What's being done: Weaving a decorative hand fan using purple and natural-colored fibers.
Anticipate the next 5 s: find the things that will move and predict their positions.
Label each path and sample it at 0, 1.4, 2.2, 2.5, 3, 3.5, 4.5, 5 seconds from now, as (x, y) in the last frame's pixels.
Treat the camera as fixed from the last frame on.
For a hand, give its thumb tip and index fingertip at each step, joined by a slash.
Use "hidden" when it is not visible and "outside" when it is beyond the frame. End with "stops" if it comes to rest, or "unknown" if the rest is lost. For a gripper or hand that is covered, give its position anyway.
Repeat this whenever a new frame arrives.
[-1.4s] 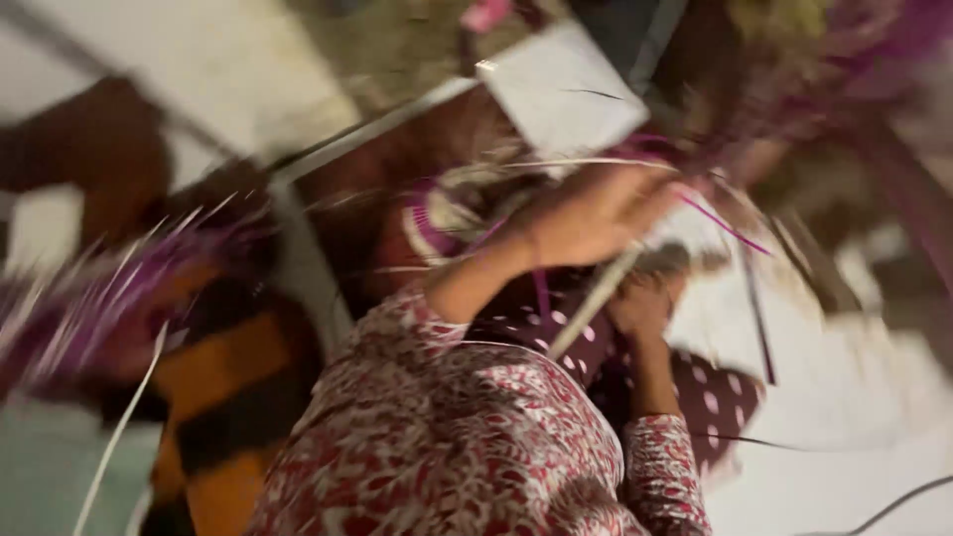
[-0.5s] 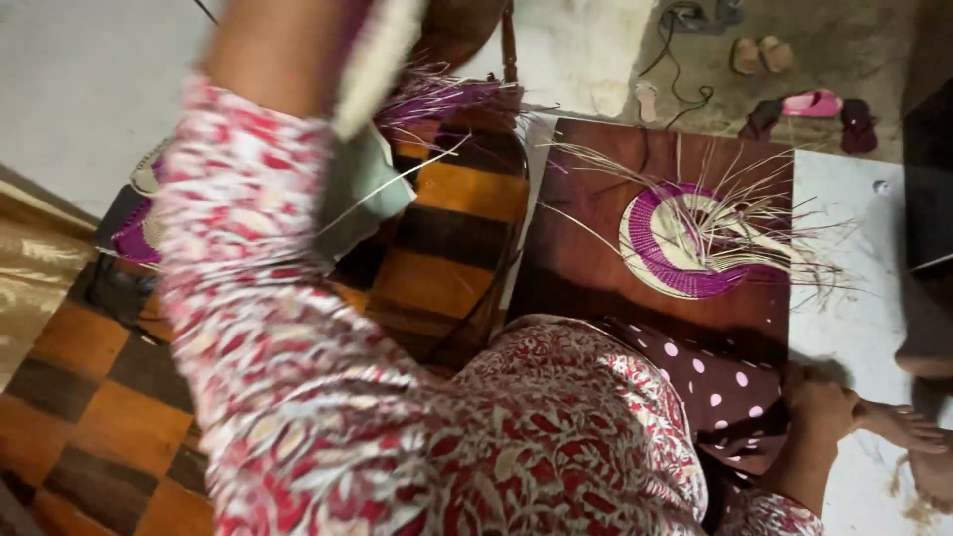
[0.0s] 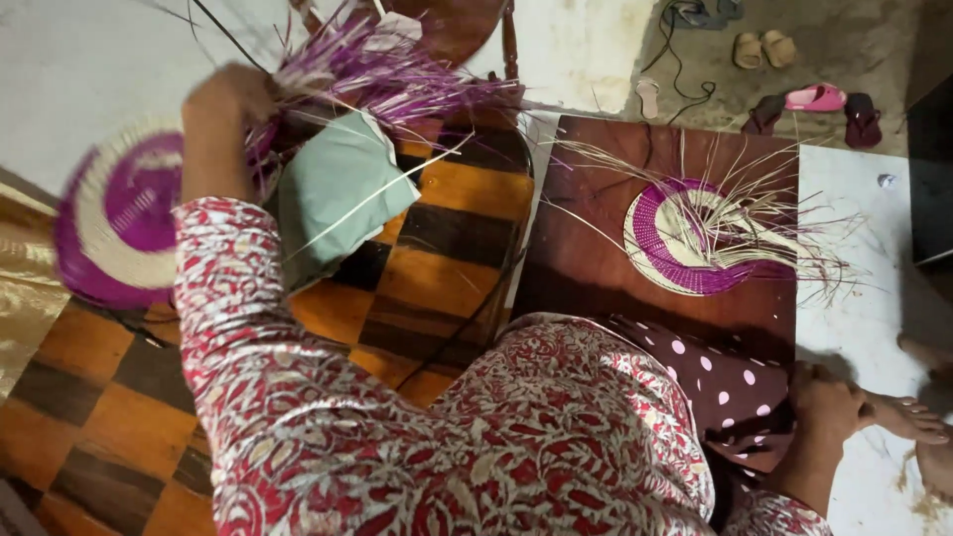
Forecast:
partly woven purple and cream fan with stick handle: (692, 237) (692, 237) (744, 240) (729, 240) (823, 359) (833, 383) (801, 363) (796, 371)
right hand: (808, 362)/(810, 370) (856, 505)/(913, 521) (839, 423)/(869, 418) (838, 411)/(867, 405) (846, 434)/(853, 427) (835, 461)/(844, 455) (829, 392)/(811, 425) (811, 404)/(810, 427)

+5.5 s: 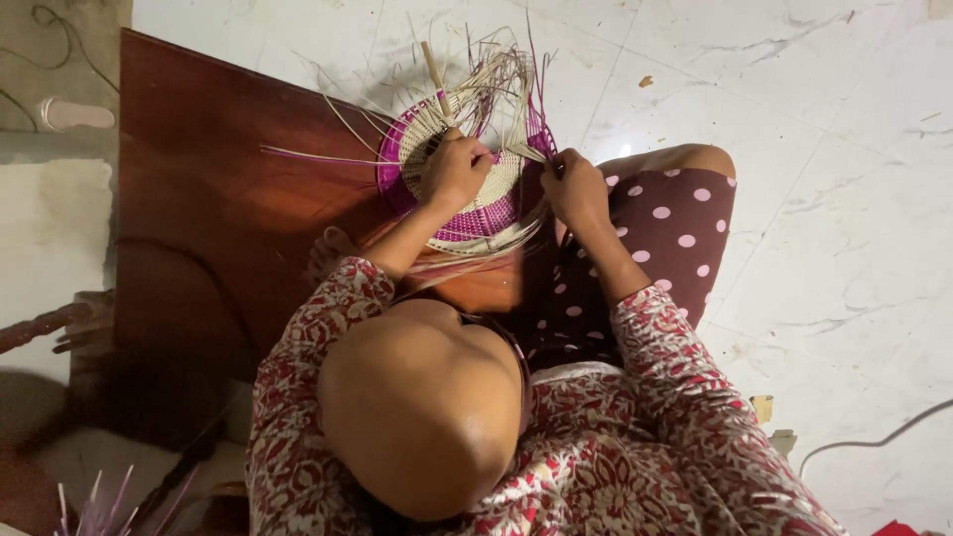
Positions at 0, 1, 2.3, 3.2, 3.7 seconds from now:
left hand: (495, 159)/(490, 159) (494, 163)/(488, 160) (493, 176)/(492, 172) (253, 159)/(246, 164) (407, 214)/(426, 207)
right hand: (540, 173)/(551, 167) (533, 169)/(542, 164) (555, 170)/(553, 159) (561, 165)/(555, 154) (572, 161)/(559, 150)

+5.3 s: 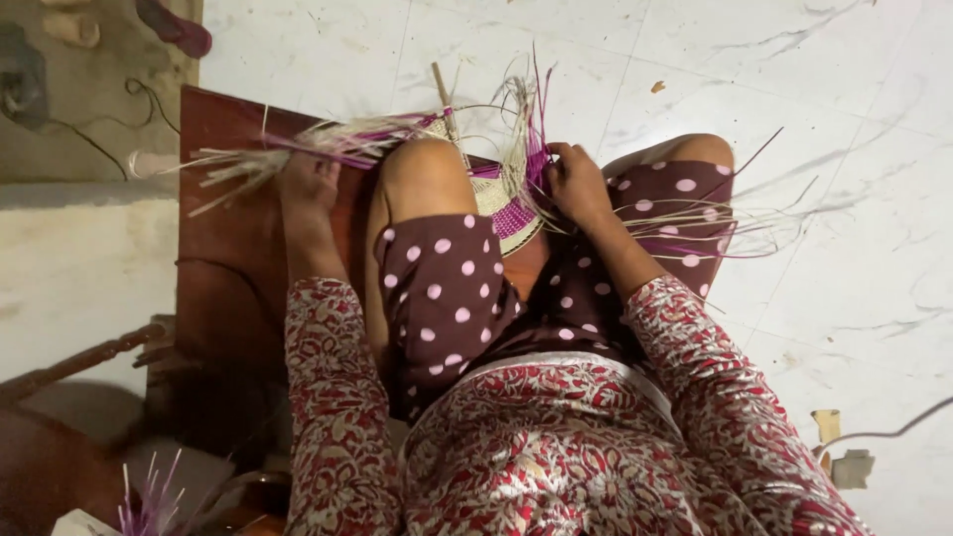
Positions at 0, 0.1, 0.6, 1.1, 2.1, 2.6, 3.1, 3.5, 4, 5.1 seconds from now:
partly woven purple and cream fan with stick handle: (491, 186) (493, 187) (492, 185) (497, 186) (478, 166) stops
left hand: (335, 146)/(328, 140) (318, 150)/(299, 144) (423, 133)/(431, 129) (491, 155)/(490, 152) (410, 135)/(402, 146) (377, 184)/(377, 190) (371, 182)/(368, 197) (341, 180)/(341, 191) (442, 175)/(463, 183) (453, 164)/(461, 169)

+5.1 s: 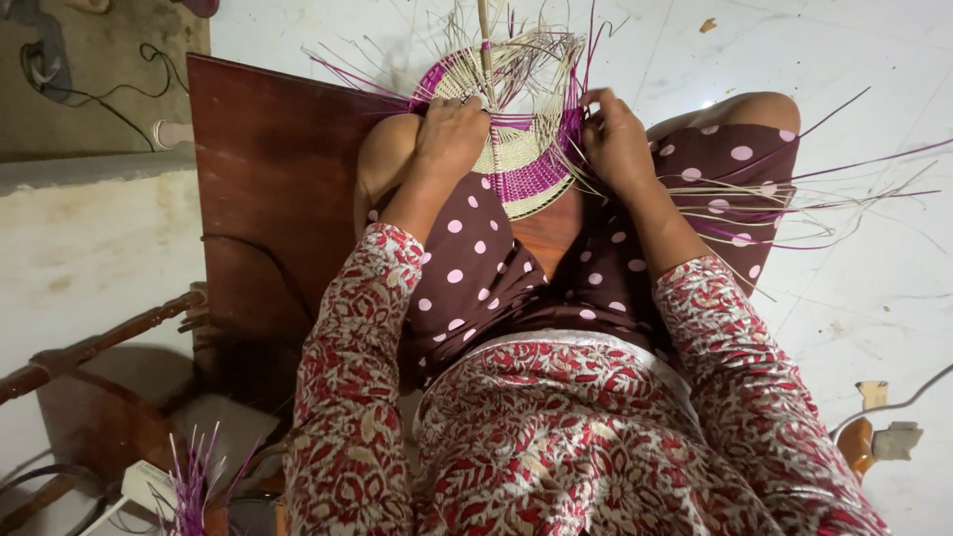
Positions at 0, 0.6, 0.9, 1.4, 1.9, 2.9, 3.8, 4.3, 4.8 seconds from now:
partly woven purple and cream fan with stick handle: (499, 131) (498, 131) (498, 130) (499, 129) (495, 138) (500, 137) (525, 137) (521, 127) (521, 127)
left hand: (469, 127)/(477, 132) (473, 126)/(474, 133) (472, 123)/(473, 132) (474, 128)/(472, 133) (504, 120)/(511, 125) (377, 145)/(379, 147) (511, 95)/(526, 80) (597, 172)/(614, 165) (606, 93)/(598, 113)
right hand: (593, 129)/(584, 104) (595, 126)/(570, 110) (594, 127)/(569, 110) (596, 128)/(571, 110) (588, 132)/(588, 98) (589, 135)/(586, 108) (612, 203)/(613, 213) (613, 90)/(608, 114) (628, 81)/(625, 94)

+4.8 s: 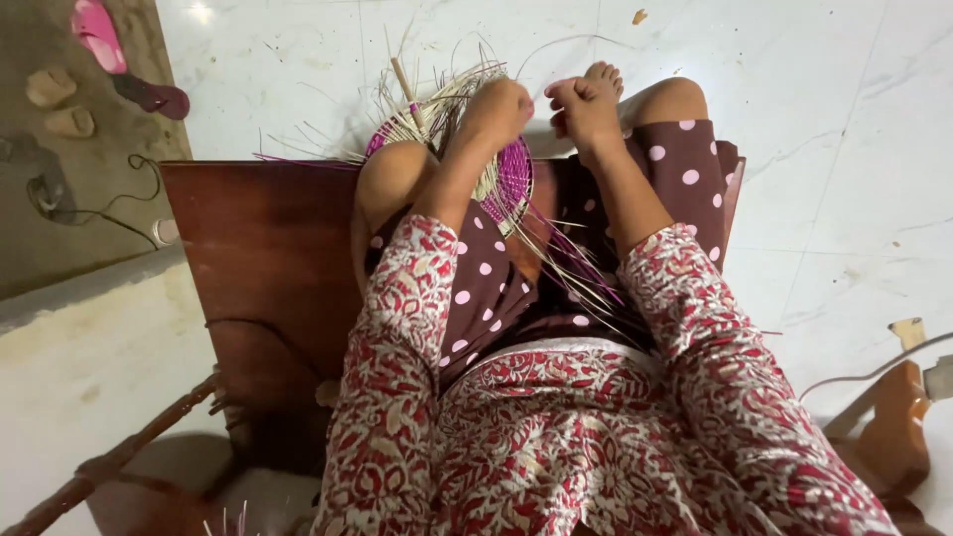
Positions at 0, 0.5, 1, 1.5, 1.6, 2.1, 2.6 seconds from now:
left hand: (527, 110)/(522, 130) (520, 107)/(521, 116) (531, 119)/(518, 136) (532, 96)/(524, 99) (535, 92)/(530, 95) (494, 114)/(498, 119) (492, 131)/(496, 149)
right hand: (546, 94)/(547, 105) (520, 121)/(521, 135) (527, 123)/(525, 126) (510, 130)/(518, 129) stops

